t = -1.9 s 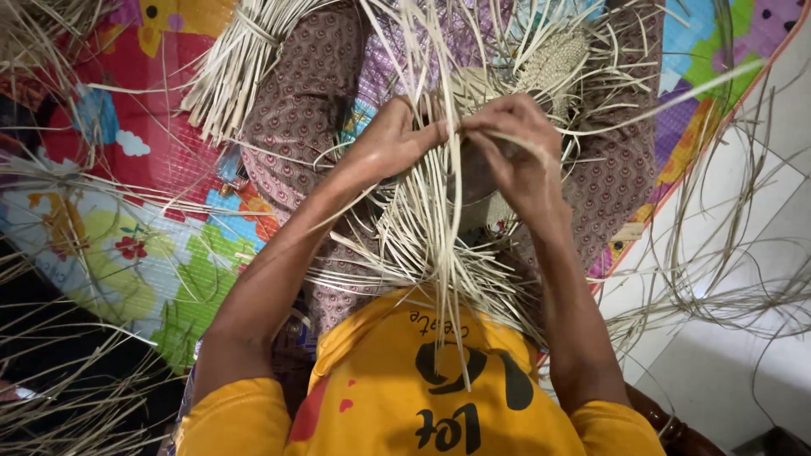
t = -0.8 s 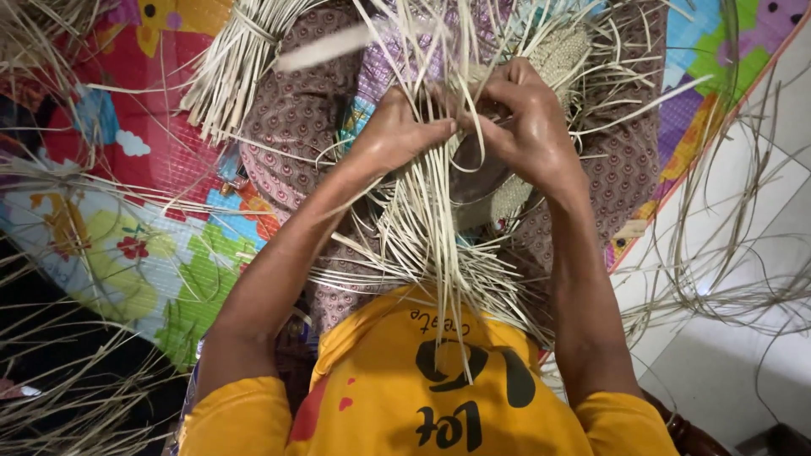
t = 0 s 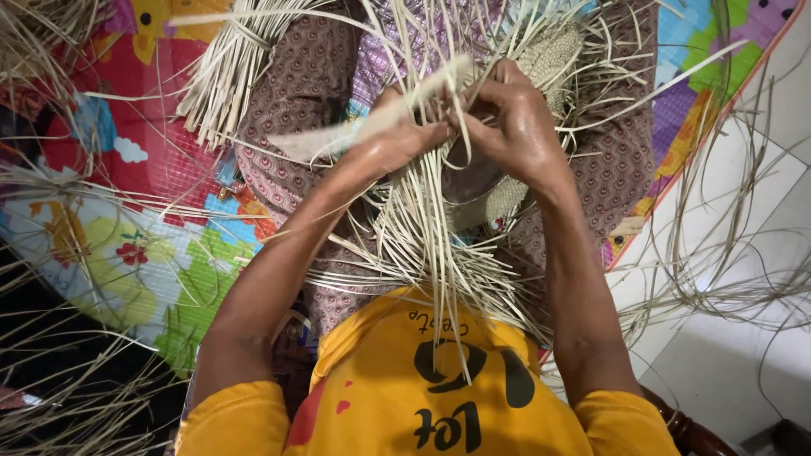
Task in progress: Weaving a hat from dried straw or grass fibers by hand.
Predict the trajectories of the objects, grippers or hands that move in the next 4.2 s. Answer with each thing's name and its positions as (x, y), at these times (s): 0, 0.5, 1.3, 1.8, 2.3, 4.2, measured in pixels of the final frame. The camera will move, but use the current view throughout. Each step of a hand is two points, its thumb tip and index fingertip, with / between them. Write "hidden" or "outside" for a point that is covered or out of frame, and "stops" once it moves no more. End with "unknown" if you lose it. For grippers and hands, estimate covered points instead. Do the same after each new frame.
left hand: (450, 125)/(431, 126) (439, 128)/(441, 111) (453, 130)/(436, 130) (451, 134)/(438, 140) (448, 125)/(444, 121) (455, 132)/(433, 120)
right hand: (452, 112)/(458, 111) (461, 104)/(465, 107) (469, 132)/(464, 125) (499, 61)/(501, 61) (456, 123)/(458, 106) unknown

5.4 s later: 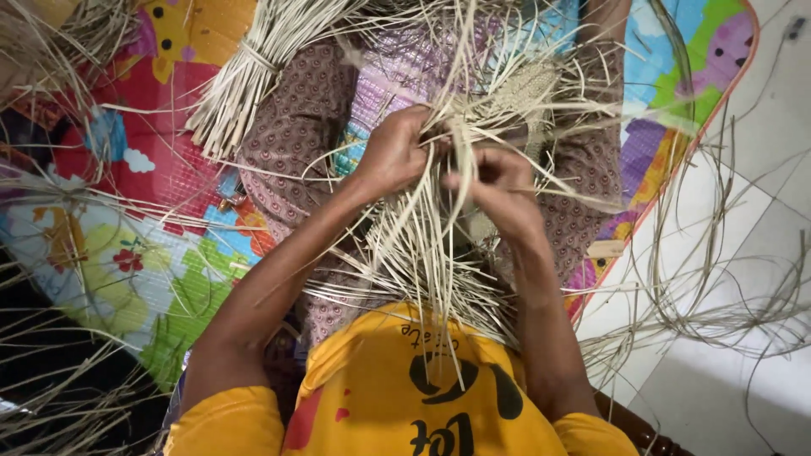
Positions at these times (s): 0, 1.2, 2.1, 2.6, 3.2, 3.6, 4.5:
left hand: (453, 151)/(447, 142) (450, 141)/(432, 128) (451, 147)/(437, 128) (428, 167)/(432, 154) (428, 153)/(411, 156) (430, 149)/(396, 146) (423, 154)/(415, 155)
right hand: (453, 178)/(466, 177) (427, 277)/(425, 275) (446, 218)/(443, 213) (369, 204)/(357, 203) (489, 195)/(484, 186) (485, 209)/(483, 188) (451, 145)/(451, 132)

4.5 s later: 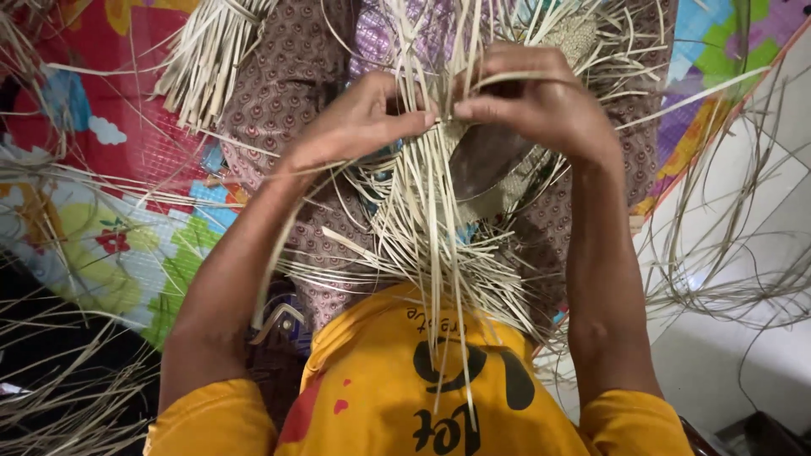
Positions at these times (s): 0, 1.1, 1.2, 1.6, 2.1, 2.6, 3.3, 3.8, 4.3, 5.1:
left hand: (426, 123)/(416, 124) (442, 127)/(423, 132) (441, 126)/(418, 135) (440, 122)/(436, 112) (430, 117)/(419, 131) (455, 118)/(450, 108) (461, 125)/(453, 128) (458, 117)/(442, 101) (466, 102)/(429, 112) (461, 118)/(441, 117)
right hand: (458, 114)/(458, 98) (452, 94)/(453, 87) (472, 78)/(480, 58) (452, 127)/(458, 119) (457, 121)/(455, 116) (457, 119)/(468, 96) (475, 93)/(484, 93) (466, 94)/(471, 90) (466, 134)/(471, 123) (491, 100)/(499, 85)

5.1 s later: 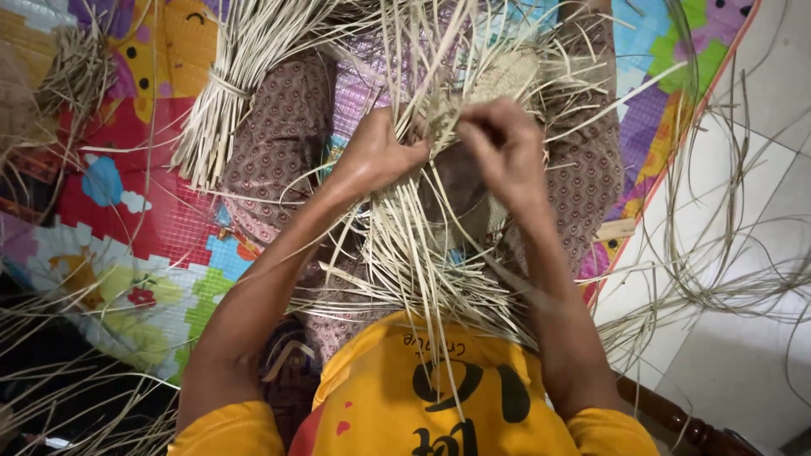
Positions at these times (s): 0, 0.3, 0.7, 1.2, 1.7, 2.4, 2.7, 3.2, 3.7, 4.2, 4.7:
partly woven straw hat with loose strands: (459, 172) (459, 171) (458, 170) (455, 168) (457, 165) (442, 159) (432, 157) (439, 166) (449, 162) stops
left hand: (431, 150)/(415, 151) (421, 138)/(410, 137) (408, 134)/(401, 129) (436, 139)/(423, 138) (399, 89)/(395, 84) (190, 137)/(181, 107) (134, 385)/(136, 333) (363, 186)/(364, 171) (412, 152)/(400, 146) (396, 152)/(386, 150) (387, 149)/(391, 154)
right hand: (457, 130)/(462, 117) (440, 143)/(443, 132) (444, 115)/(433, 110) (489, 132)/(460, 132) (431, 241)/(418, 249) (467, 158)/(460, 146) (409, 137)/(407, 132) (424, 110)/(429, 109) (423, 134)/(410, 130) (433, 165)/(419, 159) (437, 166)/(427, 154)

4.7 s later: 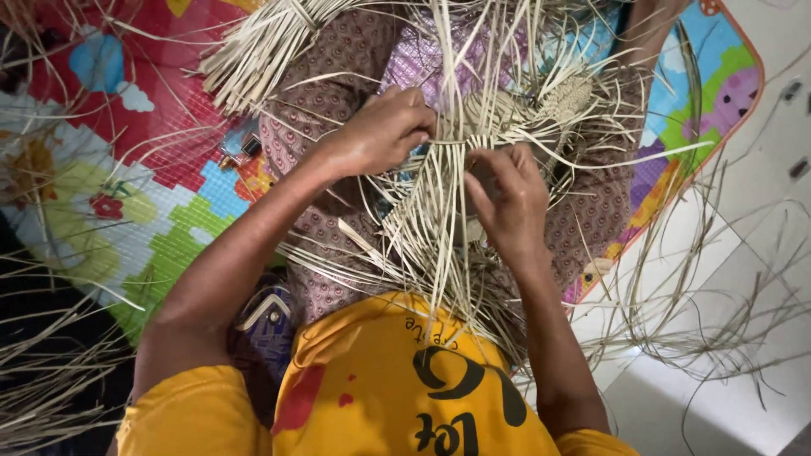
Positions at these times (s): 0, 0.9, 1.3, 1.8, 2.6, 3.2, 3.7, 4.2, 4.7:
left hand: (422, 136)/(423, 143) (436, 138)/(436, 143) (434, 138)/(434, 136) (437, 146)/(439, 139) (439, 142)/(444, 132) (440, 142)/(444, 142) (449, 137)/(450, 131) (449, 140)/(443, 143) (454, 138)/(443, 136)
right hand: (470, 169)/(469, 155) (463, 150)/(451, 140) (456, 157)/(454, 151) (458, 148)/(449, 134) (449, 136)/(452, 115) (448, 142)/(447, 139) (452, 133)/(456, 127) (446, 144)/(449, 136) (460, 136)/(470, 121)

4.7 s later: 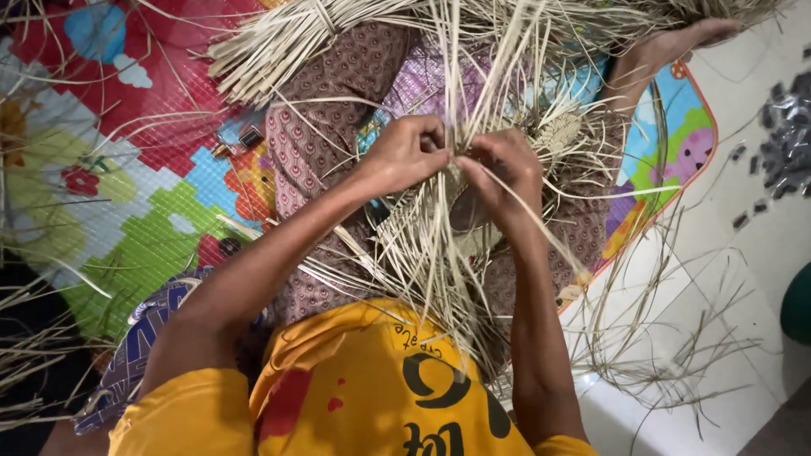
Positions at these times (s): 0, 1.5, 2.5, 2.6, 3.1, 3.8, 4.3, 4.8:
right hand: (462, 155)/(472, 143) (465, 150)/(470, 155) (456, 136)/(461, 137) (461, 137)/(467, 138) (465, 152)/(470, 152) (461, 159)/(467, 149) (469, 160)/(477, 161) (455, 179)/(454, 172)

